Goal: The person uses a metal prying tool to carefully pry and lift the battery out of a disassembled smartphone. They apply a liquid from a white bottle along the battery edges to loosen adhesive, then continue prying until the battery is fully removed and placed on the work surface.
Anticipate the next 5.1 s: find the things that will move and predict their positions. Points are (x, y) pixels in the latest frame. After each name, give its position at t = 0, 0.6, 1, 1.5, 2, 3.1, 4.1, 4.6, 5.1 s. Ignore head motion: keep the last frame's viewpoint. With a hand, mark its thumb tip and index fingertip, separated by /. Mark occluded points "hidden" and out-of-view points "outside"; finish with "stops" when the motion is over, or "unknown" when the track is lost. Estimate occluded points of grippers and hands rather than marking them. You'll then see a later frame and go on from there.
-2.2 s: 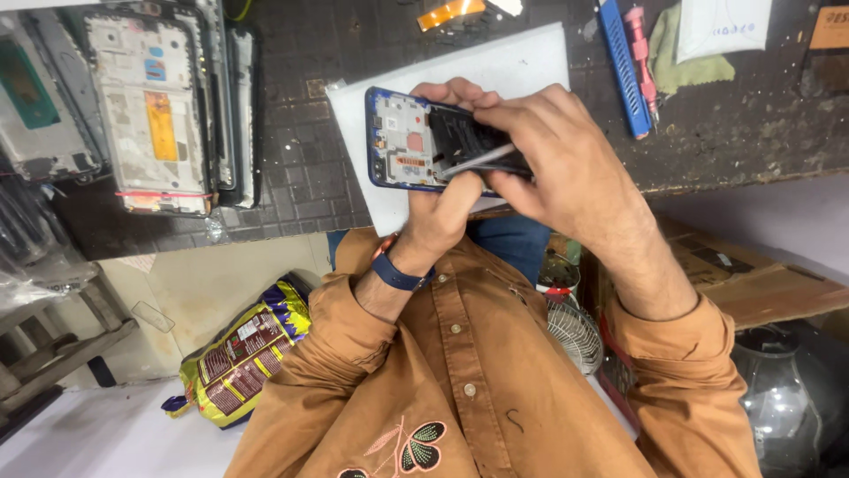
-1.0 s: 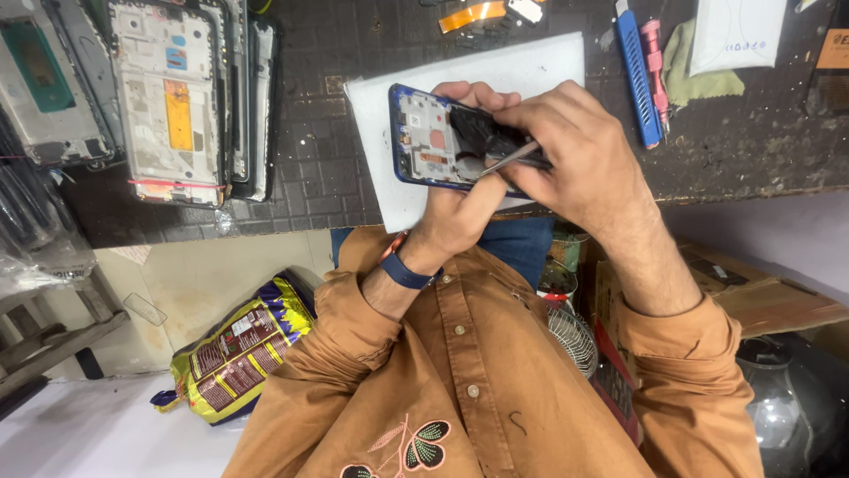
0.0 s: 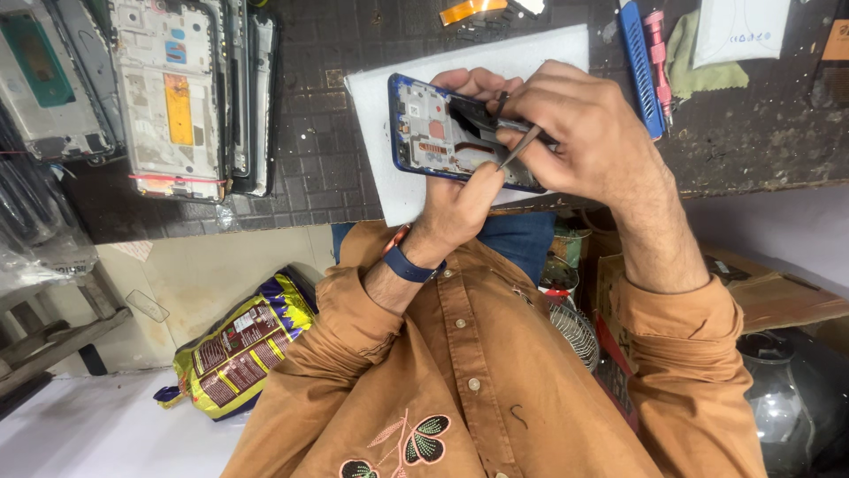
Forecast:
blue disassembled smartphone: (468, 133) (466, 129) (440, 128) (446, 135) (446, 152) (443, 140) (445, 131) (451, 132) (455, 136)
black phone battery: (494, 123) (501, 112) (473, 131) (472, 159) (476, 173) (469, 160) (475, 153) (470, 163) (473, 163)
metal tweezers (prying tool): (529, 137) (533, 117) (551, 146) (572, 53) (583, 61) (583, 61) (583, 61) (575, 59) (580, 67)
left hand: (503, 153)/(471, 83) (485, 157)/(467, 75) (452, 145)/(450, 52) (417, 128)/(470, 65) (474, 202)/(470, 101) (453, 191)/(458, 93) (454, 166)/(464, 80) (418, 159)/(487, 65) (415, 155)/(482, 75)
right hand: (500, 135)/(514, 122) (506, 126)/(511, 103) (529, 162)/(534, 86) (592, 86)/(609, 54) (488, 189)/(524, 123) (477, 215)/(511, 149) (482, 206)/(504, 149) (573, 94)/(587, 65) (592, 91)/(600, 73)

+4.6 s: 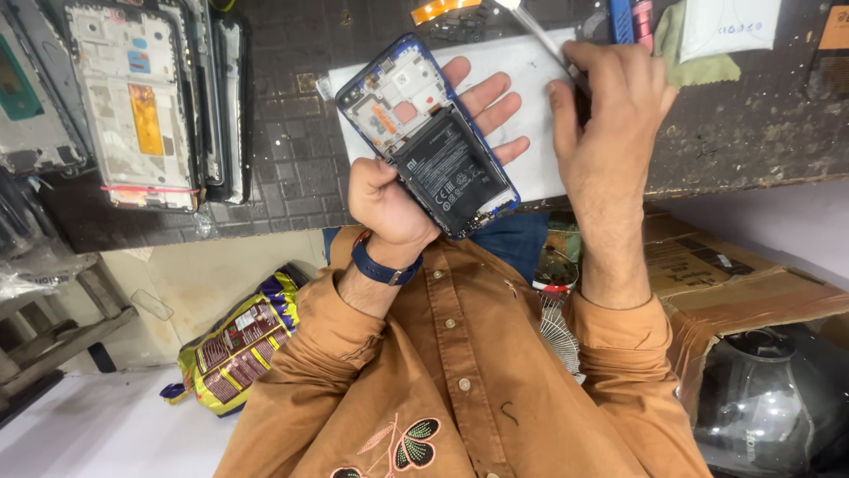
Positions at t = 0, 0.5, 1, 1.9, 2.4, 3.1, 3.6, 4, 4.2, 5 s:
metal tweezers (prying tool): (557, 53) (562, 62) (610, 224) (543, 257) (540, 238) (513, 265) (578, 241) (583, 205) (583, 234) (503, 260)
left hand: (391, 167)/(463, 62) (388, 162)/(459, 73) (404, 110)/(477, 73) (401, 113)/(475, 80) (401, 110)/(474, 80) (398, 107)/(466, 77) (399, 104)/(472, 78) (406, 108)/(476, 76) (405, 109)/(476, 77) (399, 103)/(460, 82)
right hand: (559, 88)/(573, 57) (579, 86)/(585, 66) (571, 212)/(602, 197) (512, 224)/(528, 241) (526, 224)/(537, 231) (503, 231)/(513, 254) (535, 227)/(569, 220) (548, 211)/(576, 193) (545, 228)/(577, 213) (486, 225)/(495, 260)

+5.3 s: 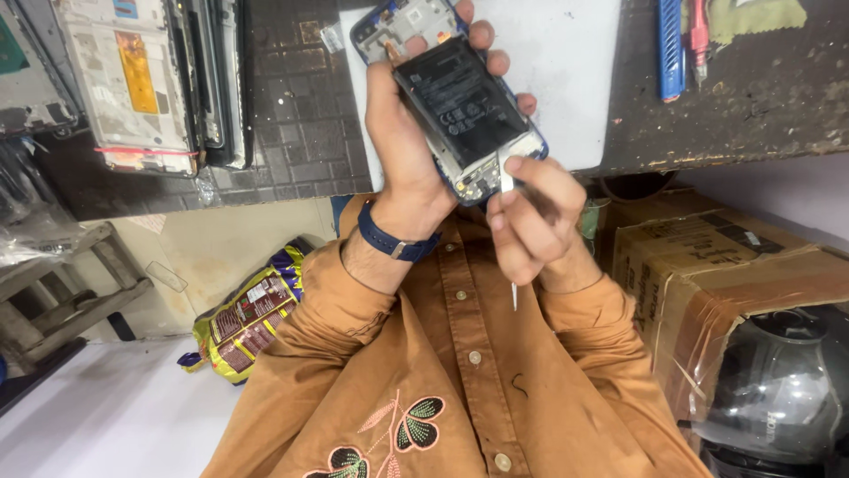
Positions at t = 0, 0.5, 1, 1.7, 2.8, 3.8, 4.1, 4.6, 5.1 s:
metal tweezers (prying tool): (509, 232) (556, 226) (535, 227) (573, 218) (547, 225) (561, 220) (536, 217) (596, 202) (568, 226)
left hand: (398, 48)/(468, 14) (397, 35)/(473, 10) (404, 37)/(480, 4) (400, 47)/(476, 1) (398, 38)/(476, 11) (401, 32)/(483, 14) (407, 32)/(484, 17) (400, 34)/(487, 5) (403, 34)/(489, 0)
right hand: (495, 178)/(496, 228) (507, 170)/(535, 185) (507, 170)/(523, 191) (525, 183)/(552, 188) (519, 182)/(540, 206) (520, 173)/(550, 191) (520, 180)/(531, 200) (538, 174)/(569, 171) (518, 175)/(548, 189)

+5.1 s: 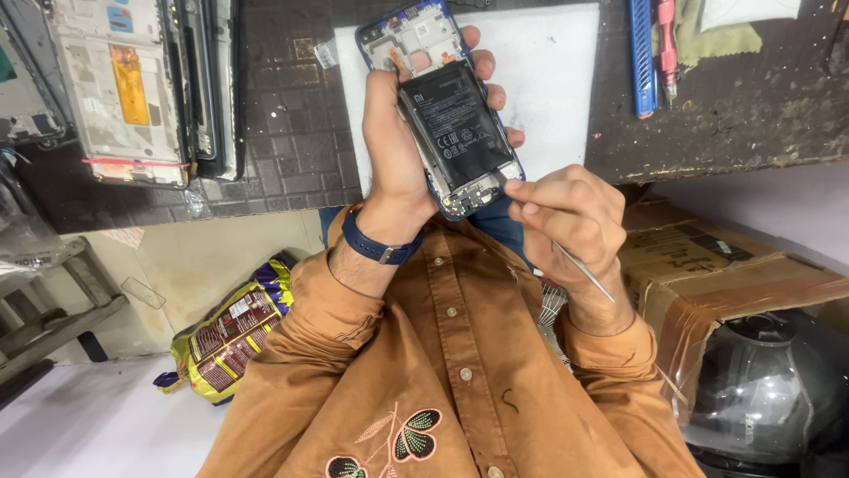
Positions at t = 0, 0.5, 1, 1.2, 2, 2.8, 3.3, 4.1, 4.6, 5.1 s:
blue disassembled smartphone: (439, 110) (438, 109) (441, 105) (444, 108) (458, 118) (462, 121) (445, 130) (501, 174) (517, 174) (492, 177)
black phone battery: (455, 126) (455, 126) (463, 121) (467, 130) (492, 137) (513, 141) (474, 175) (530, 183) (562, 176) (540, 172)
metal tweezers (prying tool): (554, 240) (515, 234) (545, 241) (624, 263) (539, 184) (549, 169) (644, 223) (562, 147) (561, 122) (543, 138)
left hand: (397, 61)/(477, 31) (397, 60)/(472, 34) (397, 60)/(473, 32) (408, 74)/(473, 29) (489, 175)/(476, 58) (493, 152)/(491, 71) (452, 149)/(491, 63) (547, 200)/(506, 82) (558, 165)/(507, 78) (530, 145)/(493, 86)
right hand: (507, 192)/(535, 205) (498, 199)/(507, 218) (518, 203)/(544, 218) (592, 245)/(619, 238) (513, 181)/(518, 140) (537, 161)/(540, 154) (610, 208)/(601, 184) (509, 211)/(574, 136) (521, 144)/(535, 100) (512, 141)/(518, 120)

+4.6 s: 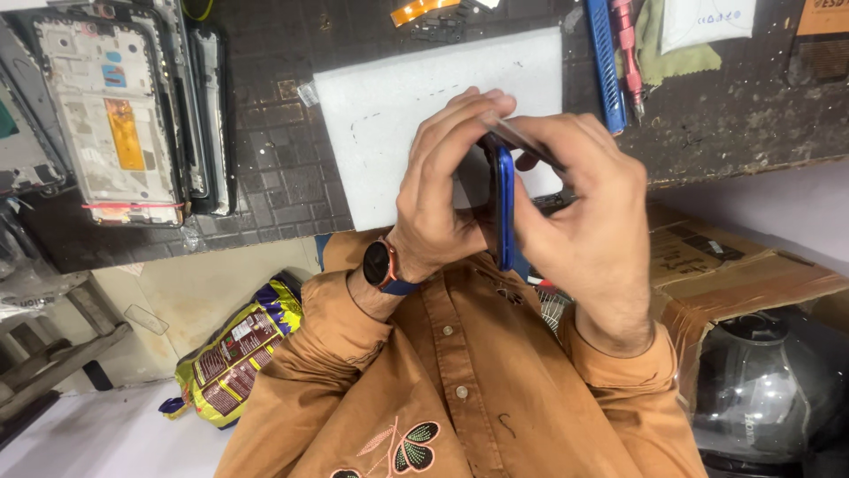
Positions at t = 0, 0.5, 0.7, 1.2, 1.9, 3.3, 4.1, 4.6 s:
blue disassembled smartphone: (500, 199) (477, 202) (464, 202) (469, 204) (462, 201) (459, 211) stops
black phone battery: (541, 199) (521, 196) (510, 189) (513, 188) (508, 179) (501, 184) (498, 181) (498, 175)
metal tweezers (prying tool): (537, 150) (522, 165) (518, 166) (520, 174) (523, 172) (510, 185) (517, 188) (530, 192)
left hand: (538, 189)/(484, 115) (511, 172)/(472, 122) (498, 161)/(468, 119) (502, 157)/(465, 124) (496, 154)/(458, 126) (487, 168)/(454, 147) (493, 174)/(452, 156) (486, 170)/(447, 163)
right hand: (502, 171)/(512, 132) (494, 168)/(498, 150) (489, 167)/(500, 156) (496, 169)/(506, 164) (495, 166)/(508, 163) (479, 165)/(489, 151) (484, 167)/(499, 160) (488, 161)/(504, 160)

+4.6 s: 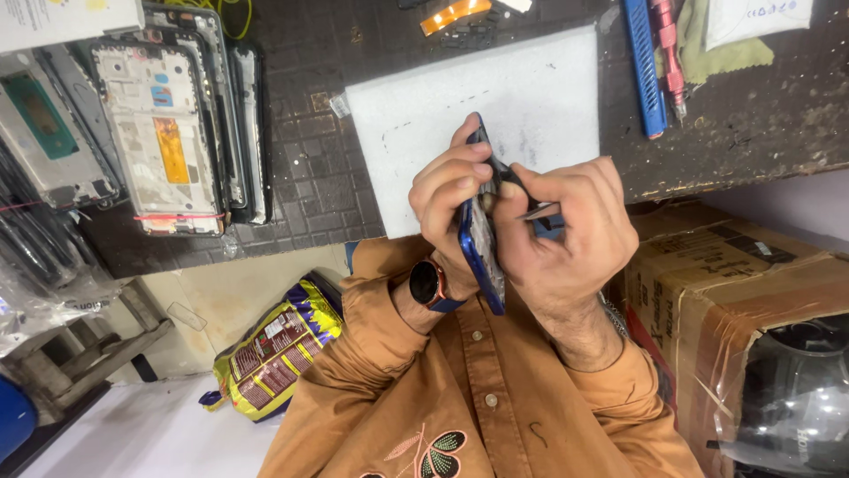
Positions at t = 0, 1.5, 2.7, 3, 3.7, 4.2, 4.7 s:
blue disassembled smartphone: (480, 232) (443, 122) (494, 134) (470, 121) stops
black phone battery: (520, 193) (734, 149) (749, 97) stops
metal tweezers (prying tool): (553, 210) outside (650, 113) (551, 98) stops
left hand: (507, 186)/(466, 181) (447, 125)/(395, 74) (432, 152)/(388, 121) (391, 148)/(373, 129) (403, 161)/(378, 149) (381, 218)/(357, 203) (366, 229)/(346, 215)
right hand: (509, 178)/(526, 177) (813, 130)/(826, 120) (657, 134)/(662, 97) (739, 67)/(724, 56) unknown

